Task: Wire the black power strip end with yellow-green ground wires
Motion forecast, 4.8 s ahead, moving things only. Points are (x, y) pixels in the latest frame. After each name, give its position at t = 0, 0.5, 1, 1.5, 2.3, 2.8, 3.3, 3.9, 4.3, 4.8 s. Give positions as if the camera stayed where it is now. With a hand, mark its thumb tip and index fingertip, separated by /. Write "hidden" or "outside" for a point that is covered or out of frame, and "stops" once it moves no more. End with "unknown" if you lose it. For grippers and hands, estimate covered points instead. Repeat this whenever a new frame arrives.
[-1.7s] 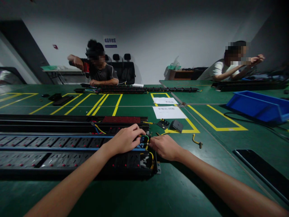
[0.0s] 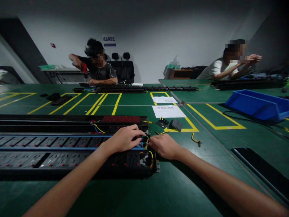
left hand: (141, 139)/(145, 136) (141, 139)/(145, 136) (141, 140)/(145, 137) (141, 140)/(145, 138) (139, 138)/(141, 134) (139, 139)/(140, 134) stops
right hand: (150, 143)/(153, 146) (150, 143)/(153, 146) (150, 144)/(153, 146) (150, 144)/(153, 146) (150, 143)/(153, 146) (150, 143)/(153, 146) (150, 143)/(153, 146) (149, 143)/(153, 146) (150, 144)/(153, 146) (151, 143)/(149, 138)

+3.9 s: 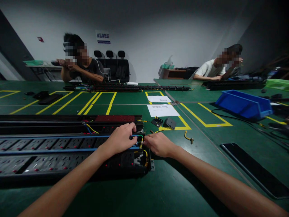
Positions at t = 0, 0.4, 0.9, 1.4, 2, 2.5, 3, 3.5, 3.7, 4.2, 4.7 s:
right hand: (144, 143)/(147, 145) (144, 143)/(147, 145) (146, 142)/(143, 137) (146, 141)/(142, 138) (147, 142)/(140, 139) (147, 141)/(143, 140) (147, 141)/(143, 140) (148, 141)/(144, 141) (147, 140)/(144, 140) (147, 139)/(144, 140) (142, 137)/(148, 145)

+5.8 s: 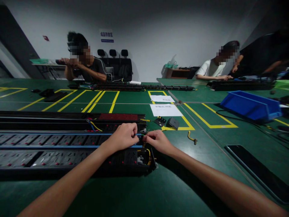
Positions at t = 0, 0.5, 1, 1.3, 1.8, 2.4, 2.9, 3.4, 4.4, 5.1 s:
left hand: (134, 137)/(135, 136) (136, 137)/(135, 136) (136, 136)/(135, 136) (136, 136)/(135, 135) (136, 136)/(135, 135) (137, 136)/(135, 135) (136, 136)/(135, 135) (136, 136)/(135, 136) (138, 127)/(135, 133) (136, 127)/(132, 132)
right hand: (145, 137)/(151, 145) (144, 137)/(152, 144) (149, 129)/(149, 139) (151, 127)/(150, 137) (151, 127)/(150, 137) (146, 135)/(149, 143) (146, 144)/(147, 147) (146, 144)/(146, 148) (149, 128)/(149, 137) (156, 118)/(155, 125)

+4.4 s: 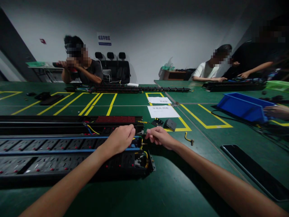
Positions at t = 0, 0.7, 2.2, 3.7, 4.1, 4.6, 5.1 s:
right hand: (146, 130)/(147, 139) (153, 120)/(152, 127) (153, 123)/(152, 127) stops

